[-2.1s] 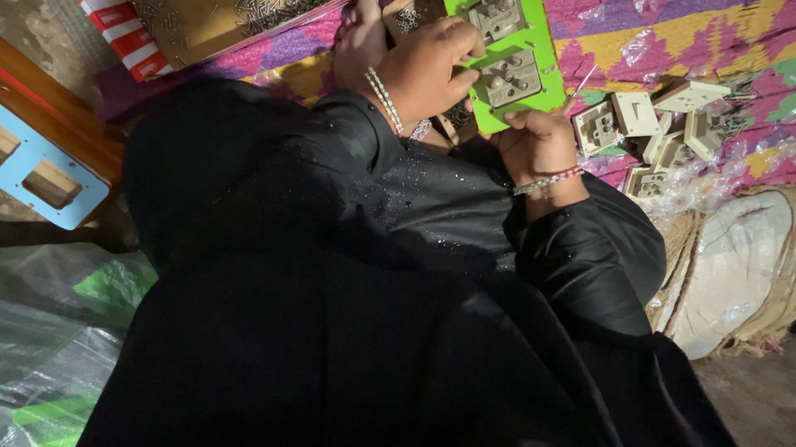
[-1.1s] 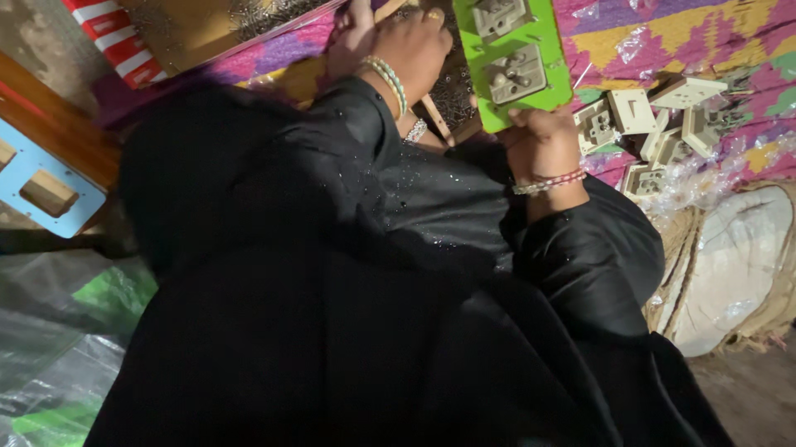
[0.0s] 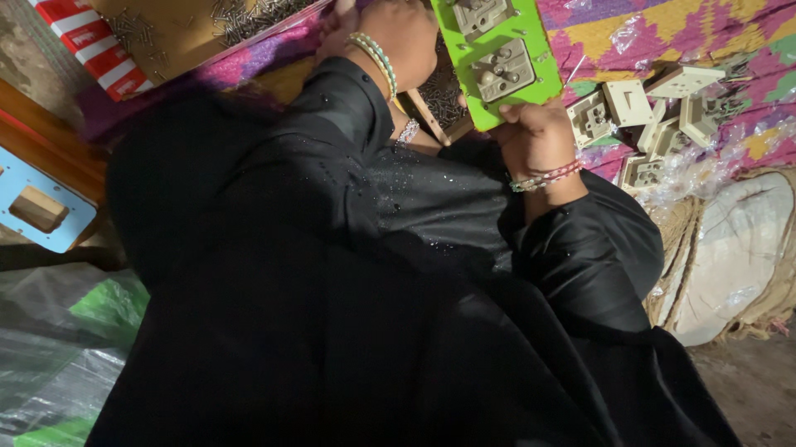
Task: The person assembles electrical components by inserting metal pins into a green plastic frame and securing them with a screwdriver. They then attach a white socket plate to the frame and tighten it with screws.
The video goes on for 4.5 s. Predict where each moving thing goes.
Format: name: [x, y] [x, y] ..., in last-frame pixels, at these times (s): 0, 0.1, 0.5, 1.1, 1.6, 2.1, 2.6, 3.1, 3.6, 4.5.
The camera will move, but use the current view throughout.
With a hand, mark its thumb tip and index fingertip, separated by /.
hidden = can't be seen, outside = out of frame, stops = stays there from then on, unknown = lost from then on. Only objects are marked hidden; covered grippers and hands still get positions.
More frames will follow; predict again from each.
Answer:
green plastic frame with sockets: [493, 42] [492, 43] [489, 44] [487, 48] [487, 52] [487, 58] stops
left hand: [421, 44]/[415, 33] [428, 46]/[420, 27] [412, 35]/[404, 29] [410, 40]/[400, 31] [423, 41]/[418, 41] [502, 45]/[492, 41] [499, 45]/[489, 44] [497, 45]/[487, 43] [495, 50]/[488, 42] [490, 56]/[508, 54]
right hand: [509, 112]/[496, 66] [509, 111]/[494, 68] [506, 112]/[494, 65] [504, 114]/[495, 69] [504, 117]/[509, 64] [494, 126]/[519, 55] [489, 129]/[519, 55] [489, 129]/[518, 57] stops

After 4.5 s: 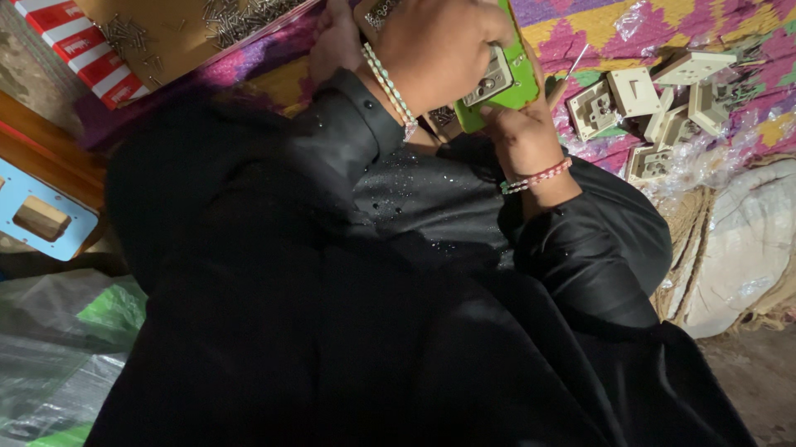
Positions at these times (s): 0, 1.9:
left hand: [486, 39]/[504, 35] [479, 26]/[492, 16]

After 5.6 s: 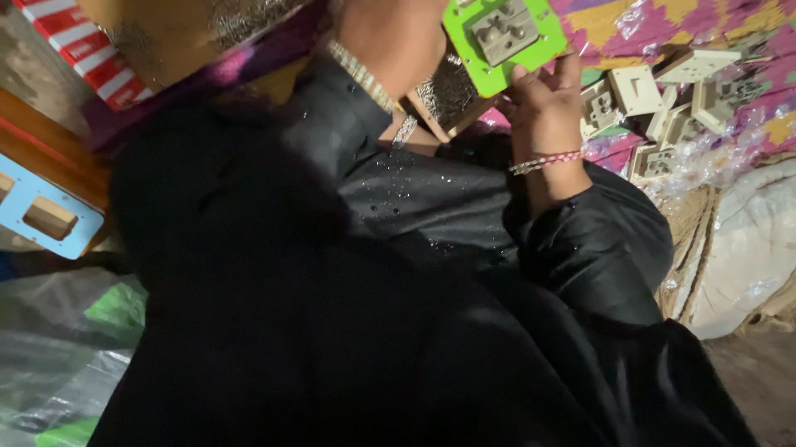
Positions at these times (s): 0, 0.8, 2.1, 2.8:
green plastic frame with sockets: [495, 17] [474, 23] stops
left hand: [433, 20]/[432, 12] [466, 82]/[461, 76] [470, 99]/[464, 91] [469, 98]/[463, 90]
right hand: [515, 67]/[536, 38] [496, 83]/[527, 48] stops

